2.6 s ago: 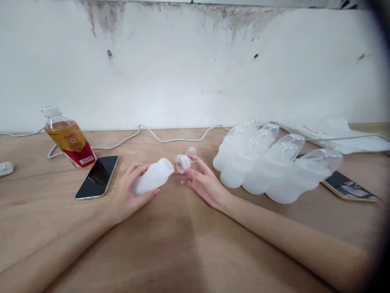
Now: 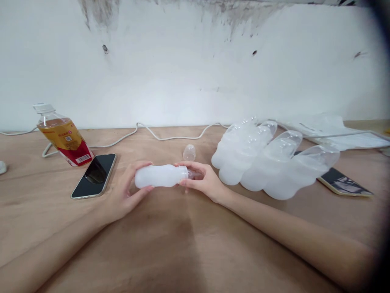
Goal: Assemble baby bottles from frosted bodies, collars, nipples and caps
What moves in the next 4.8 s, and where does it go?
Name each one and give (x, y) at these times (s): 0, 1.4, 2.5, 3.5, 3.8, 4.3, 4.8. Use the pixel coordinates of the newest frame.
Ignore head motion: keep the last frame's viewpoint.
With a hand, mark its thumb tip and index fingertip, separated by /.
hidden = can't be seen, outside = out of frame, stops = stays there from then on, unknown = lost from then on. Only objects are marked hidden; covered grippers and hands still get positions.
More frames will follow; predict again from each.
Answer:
frosted baby bottle body: (157, 176) (157, 177) (155, 178) (147, 171) (147, 171) (151, 176) (153, 181)
translucent screw collar: (183, 174) (182, 175) (178, 173) (164, 156) (164, 156) (169, 165) (172, 170)
clear silicone nipple: (192, 174) (192, 175) (186, 171) (171, 149) (171, 149) (177, 160) (180, 165)
clear dome cap: (190, 152) (190, 152) (190, 152) (185, 164) (188, 161) (184, 160) (183, 164)
left hand: (150, 183)/(151, 165) (151, 184)/(150, 165) (153, 186)/(150, 173) (150, 179)/(146, 163) (150, 178)/(146, 163) (154, 183)/(152, 167) (157, 188)/(155, 171)
right hand: (180, 185)/(174, 167) (179, 185)/(174, 167) (184, 168)/(175, 160) (192, 157)/(185, 157) (195, 152)/(189, 156) (193, 157)/(192, 155) (184, 170)/(183, 156)

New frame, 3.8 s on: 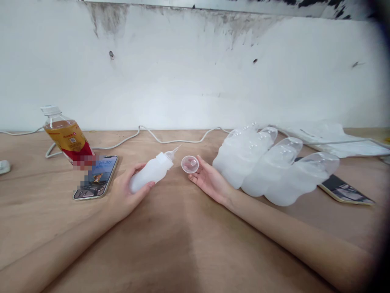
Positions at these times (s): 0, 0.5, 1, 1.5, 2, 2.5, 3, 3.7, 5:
frosted baby bottle body: (149, 173) (153, 179) (154, 184) (156, 184) (156, 187) (156, 185) (198, 166) (213, 164) (213, 164)
translucent screw collar: (166, 160) (171, 168) (173, 173) (174, 173) (174, 177) (175, 176) (204, 150) (220, 149) (219, 150)
clear silicone nipple: (173, 152) (179, 163) (182, 168) (182, 168) (183, 172) (184, 172) (207, 144) hidden (221, 142)
clear dome cap: (190, 164) (185, 163) (185, 168) (183, 169) (184, 172) (184, 172) (207, 143) (222, 141) (221, 141)
left hand: (152, 181)/(148, 166) (155, 186)/(154, 170) (158, 191)/(157, 174) (158, 193)/(157, 175) (160, 196)/(158, 179) (158, 193)/(158, 178) (158, 189)/(161, 176) (158, 190)/(162, 182) (164, 226)/(170, 187)
right hand: (196, 156)/(191, 159) (194, 161)/(194, 159) (186, 174)/(185, 159) (184, 176)/(181, 159) (182, 183)/(178, 164) (182, 183)/(178, 162) (202, 154)/(197, 136) (219, 146)/(217, 136) (175, 219)/(168, 188)

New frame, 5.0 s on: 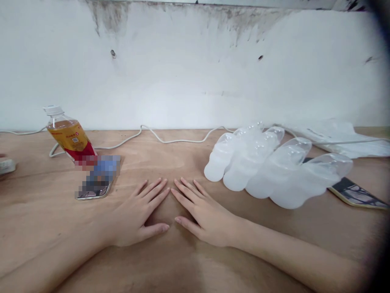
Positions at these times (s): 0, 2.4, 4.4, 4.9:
frosted baby bottle body: (217, 164) (165, 197) hidden (135, 218)
translucent screw collar: (222, 151) (187, 188) (183, 200) (170, 197)
clear silicone nipple: (225, 142) (201, 185) hidden (186, 197)
clear dome cap: (225, 142) (204, 185) (207, 154) (207, 154)
right hand: (177, 221)/(170, 189) (190, 198)/(199, 179) (170, 188)/(176, 204) (174, 207)/(170, 203)

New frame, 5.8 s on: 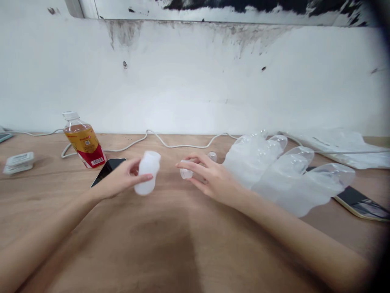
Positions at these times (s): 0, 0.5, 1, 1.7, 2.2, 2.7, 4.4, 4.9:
frosted baby bottle body: (147, 173) (130, 153) stops
translucent screw collar: (186, 171) (176, 186) (175, 184) (164, 165) stops
clear silicone nipple: (188, 166) (179, 186) (183, 186) (176, 164) stops
frosted baby bottle body: (243, 175) (243, 175) (243, 175) (243, 175) (218, 184) (192, 194) (147, 195) (164, 188)
translucent screw collar: hidden hidden hidden hidden hidden (204, 187) (153, 175) (170, 176)
clear silicone nipple: hidden hidden hidden hidden hidden (215, 187) (157, 167) (174, 169)
clear dome cap: hidden hidden hidden hidden hidden (219, 187) hidden (221, 158)
left hand: (154, 174)/(153, 164) (137, 158)/(123, 140) (181, 195)/(181, 181) (163, 169)/(164, 161) (162, 177)/(165, 167) (206, 218)/(203, 178) (167, 176)/(163, 167) (175, 194)/(167, 163)
right hand: (192, 178)/(178, 167) (177, 194)/(175, 182) (177, 191)/(184, 187) (174, 167)/(170, 155) (211, 161)/(211, 149) (199, 194)/(211, 179) unknown

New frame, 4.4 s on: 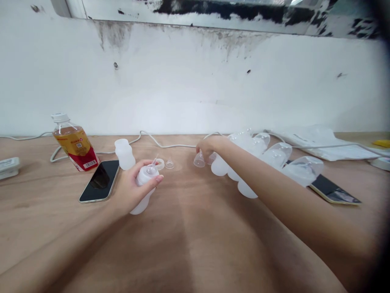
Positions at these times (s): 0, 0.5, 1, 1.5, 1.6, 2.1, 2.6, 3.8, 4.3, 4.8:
frosted baby bottle body: (143, 194) (159, 186) (157, 202) (159, 198) (154, 203) (146, 154) (142, 155) stops
translucent screw collar: (147, 175) (163, 175) (168, 182) (172, 182) (173, 180) (182, 172) (182, 180) (172, 180) (170, 173) (172, 163)
clear silicone nipple: (152, 167) (167, 168) (173, 169) (179, 171) (180, 171) (185, 169) (184, 176) hidden (178, 160) (181, 163)
left hand: (162, 175)/(157, 166) (170, 192)/(161, 162) (171, 208)/(173, 165) (177, 208)/(175, 164) (172, 206)/(176, 166) (155, 156)/(152, 136) (146, 152)/(143, 138) (172, 185)/(172, 176) (170, 177)/(172, 166) (171, 166)/(172, 160)

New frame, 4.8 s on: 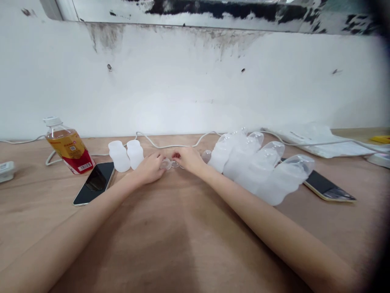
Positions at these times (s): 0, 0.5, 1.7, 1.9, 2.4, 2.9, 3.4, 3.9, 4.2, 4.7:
clear silicone nipple: (175, 164) (174, 164) (184, 164) (184, 164) (184, 164) (184, 164) (184, 164) (184, 164) hidden hidden
frosted baby bottle body: (218, 160) (218, 160) (216, 162) (218, 166) (158, 189) (140, 189) (143, 186) (163, 189) (165, 192) (163, 188)
screw collar with clear nipple: hidden hidden (220, 149) (222, 152) (163, 179) (145, 171) (147, 174) (167, 182) (164, 181) (167, 183)
clear dome cap: (226, 141) (226, 141) (222, 142) (223, 146) (166, 175) (203, 164) (198, 168) (198, 164) stops
left hand: (166, 167)/(168, 160) (164, 169)/(164, 165) (159, 188)/(164, 183) (162, 189)/(167, 175) (169, 188)/(169, 170) (153, 178)/(150, 162) (156, 189)/(152, 166) (169, 195)/(167, 172) (171, 199)/(171, 175) (166, 194)/(165, 169)
right hand: (175, 158)/(173, 159) (174, 164)/(172, 163) (229, 149)/(220, 141) (221, 155)/(217, 148) (154, 183)/(170, 179) (203, 166)/(206, 160) (191, 168)/(200, 154) (154, 195)/(156, 179) (166, 202)/(152, 190) (171, 193)/(162, 180)

